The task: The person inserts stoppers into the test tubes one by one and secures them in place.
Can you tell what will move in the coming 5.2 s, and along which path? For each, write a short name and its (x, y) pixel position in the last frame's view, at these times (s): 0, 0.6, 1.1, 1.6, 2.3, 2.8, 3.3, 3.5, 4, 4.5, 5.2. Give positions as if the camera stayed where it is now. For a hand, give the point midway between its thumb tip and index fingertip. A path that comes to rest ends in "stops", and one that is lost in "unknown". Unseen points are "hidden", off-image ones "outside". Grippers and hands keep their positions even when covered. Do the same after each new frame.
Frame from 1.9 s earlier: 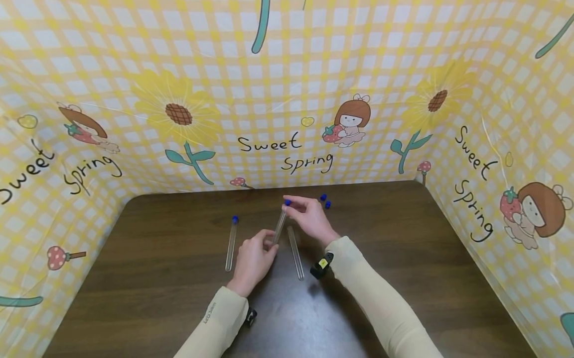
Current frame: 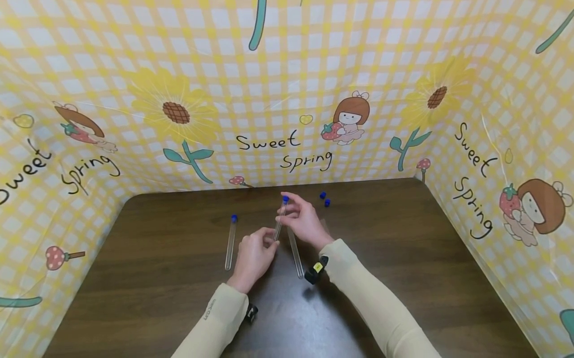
clear test tube: (278, 227) (279, 227) (279, 228) (278, 228) (278, 228) (275, 227) (273, 226) (271, 226) (267, 226) (263, 228) (257, 232)
blue stopper: (285, 200) (285, 201) (286, 202) (285, 201) (285, 202) (281, 201) (278, 200) (276, 200) (270, 201) (266, 202) (259, 207)
left hand: (269, 236) (269, 236) (269, 236) (268, 236) (269, 237) (266, 236) (264, 236) (262, 235) (258, 234) (255, 235) (249, 237)
right hand: (269, 205) (270, 205) (270, 205) (270, 204) (270, 205) (274, 204) (276, 203) (278, 202) (283, 199) (288, 197) (295, 195)

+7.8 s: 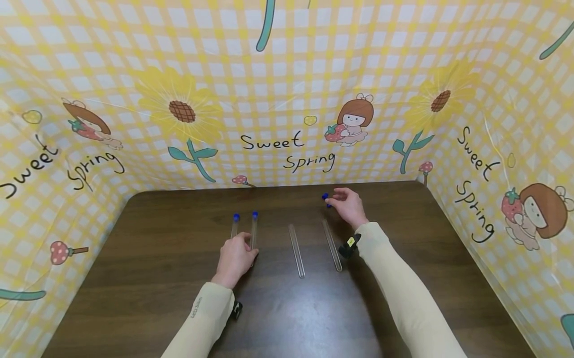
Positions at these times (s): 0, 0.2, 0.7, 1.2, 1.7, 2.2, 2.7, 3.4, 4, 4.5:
left hand: (245, 242) (246, 242) (246, 242) (245, 242) (246, 241) (244, 239) (243, 236) (260, 233) (273, 237) (280, 240)

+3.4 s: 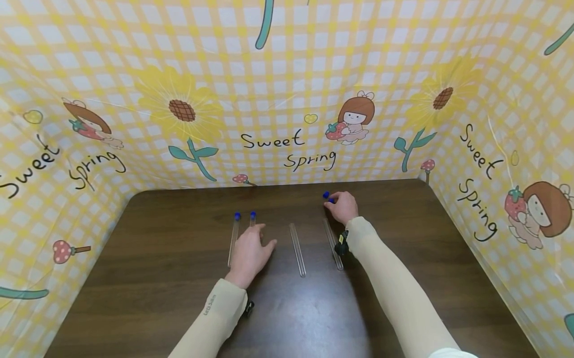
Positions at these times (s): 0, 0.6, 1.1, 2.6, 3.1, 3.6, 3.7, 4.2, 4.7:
clear test tube: (298, 250) (298, 250) (298, 250) (296, 247) (294, 241) (292, 234) (292, 234) (291, 231) (291, 228)
blue stopper: (333, 201) (333, 200) (333, 200) (332, 199) (331, 199) (327, 198) (327, 197) (323, 196) (319, 194)
left hand: (261, 232) (274, 236) (281, 239) (285, 252) (284, 247) (280, 243) (278, 243) (277, 241) (276, 236)
right hand: (317, 201) (318, 201) (320, 201) (317, 200) (316, 200) (314, 199) (314, 199) (310, 197) (305, 195)

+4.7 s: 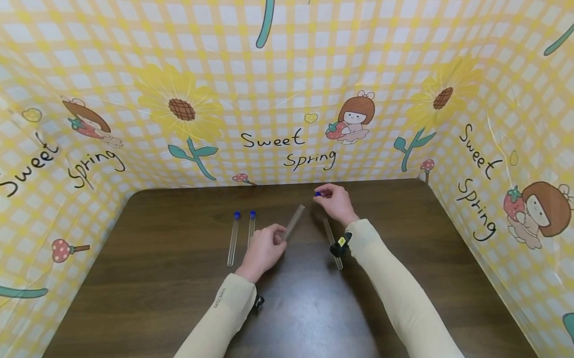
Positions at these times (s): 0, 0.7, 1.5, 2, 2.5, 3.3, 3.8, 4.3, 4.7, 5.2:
blue stopper: (318, 194) (311, 193) (304, 199) (301, 202) (299, 205) (299, 207) (300, 204) stops
right hand: (305, 195) (298, 194) (293, 195) (290, 197) (289, 199) (287, 199) (281, 204) stops

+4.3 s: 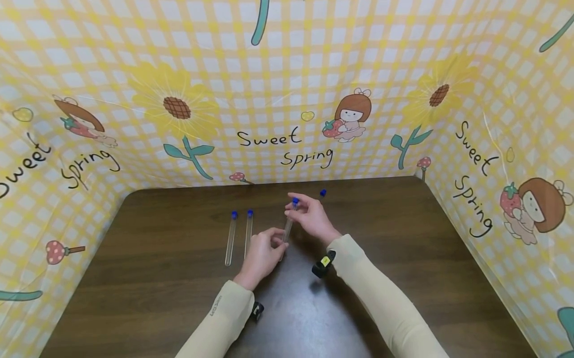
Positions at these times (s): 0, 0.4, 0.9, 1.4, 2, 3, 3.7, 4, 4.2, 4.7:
clear test tube: (288, 229) (287, 229) (288, 228) (288, 228) (287, 226) (284, 225) (280, 227) (279, 228) (277, 229) (273, 234)
blue stopper: (295, 202) (295, 201) (296, 200) (296, 201) (295, 199) (291, 198) (285, 200) (282, 202) (279, 203) (275, 208)
left hand: (277, 237) (277, 237) (277, 236) (277, 236) (277, 234) (275, 233) (271, 235) (269, 237) (268, 238) (264, 239)
right hand: (277, 202) (277, 203) (277, 202) (277, 201) (277, 199) (279, 199) (287, 196) (291, 194) (294, 192) (303, 186)

